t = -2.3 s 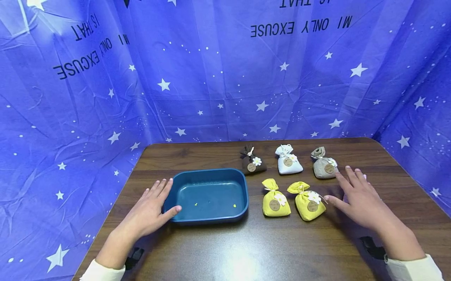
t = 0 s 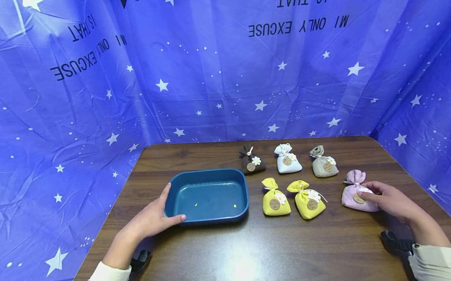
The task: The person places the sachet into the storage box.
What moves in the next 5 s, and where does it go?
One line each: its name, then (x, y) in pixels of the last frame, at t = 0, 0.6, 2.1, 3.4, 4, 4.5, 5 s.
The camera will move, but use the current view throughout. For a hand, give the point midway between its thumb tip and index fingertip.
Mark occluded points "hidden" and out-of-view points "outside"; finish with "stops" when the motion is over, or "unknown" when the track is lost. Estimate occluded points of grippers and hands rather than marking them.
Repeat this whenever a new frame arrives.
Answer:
pink sachet: (359, 194) (355, 195) (320, 174) (293, 170) (279, 167) (265, 166) (253, 168)
right hand: (361, 193) (359, 192) (324, 171) (295, 166) (281, 164) (268, 163) (256, 164)

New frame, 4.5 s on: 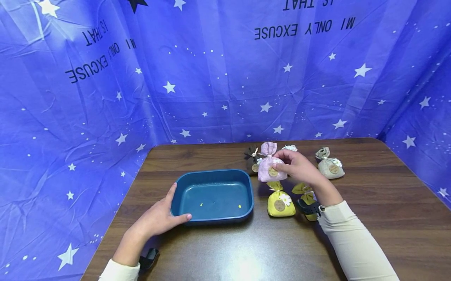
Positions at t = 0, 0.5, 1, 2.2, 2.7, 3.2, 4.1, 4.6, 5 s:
pink sachet: (271, 166) (259, 168) (247, 172) (220, 170) (208, 174) (200, 178) (191, 188) (190, 192) (191, 192)
right hand: (273, 164) (261, 165) (248, 169) (220, 165) (208, 170) (200, 174) (190, 184) (189, 184) (197, 176)

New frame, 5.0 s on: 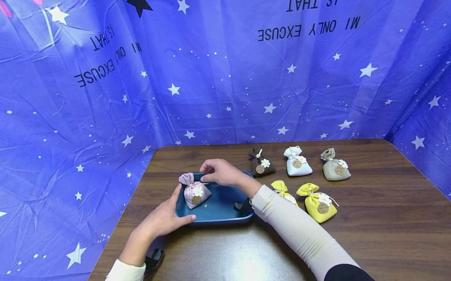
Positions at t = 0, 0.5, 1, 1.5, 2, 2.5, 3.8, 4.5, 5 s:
right hand: (201, 177) (229, 161) (256, 158) (276, 158) (295, 162) (310, 173) (319, 197) (319, 200) (318, 200)

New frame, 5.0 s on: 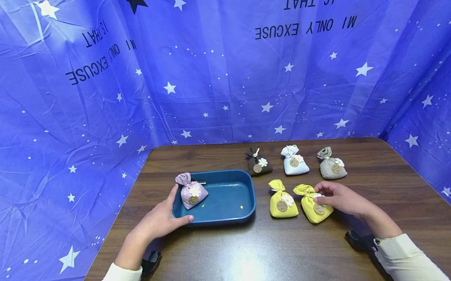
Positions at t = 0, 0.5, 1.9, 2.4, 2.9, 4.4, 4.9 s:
yellow sachet: (316, 205) (311, 203) (297, 182) (292, 177) (284, 174) (259, 171) (250, 173)
right hand: (315, 199) (312, 196) (300, 175) (295, 170) (287, 166) (261, 165) (252, 166)

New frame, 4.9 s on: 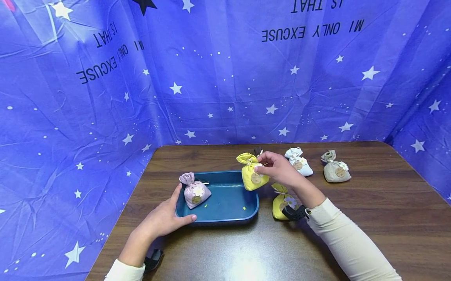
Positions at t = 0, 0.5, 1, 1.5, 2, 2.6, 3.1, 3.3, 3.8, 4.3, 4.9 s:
yellow sachet: (254, 174) (246, 175) (239, 171) (231, 170) (222, 172) (214, 179) (211, 185) (211, 185) (216, 190) stops
right hand: (256, 167) (247, 168) (240, 164) (231, 163) (222, 165) (213, 173) (210, 179) (211, 180) (214, 176) (229, 167) (261, 168)

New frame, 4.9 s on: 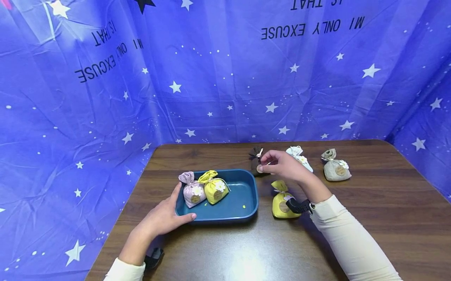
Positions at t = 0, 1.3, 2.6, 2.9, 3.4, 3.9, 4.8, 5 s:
yellow sachet: (283, 203) (283, 203) (285, 203) (284, 203) (284, 201) (280, 193) (265, 177) (261, 176)
right hand: (261, 167) (292, 194) (283, 199) (283, 198) (284, 197) (282, 189) (269, 174) (264, 173)

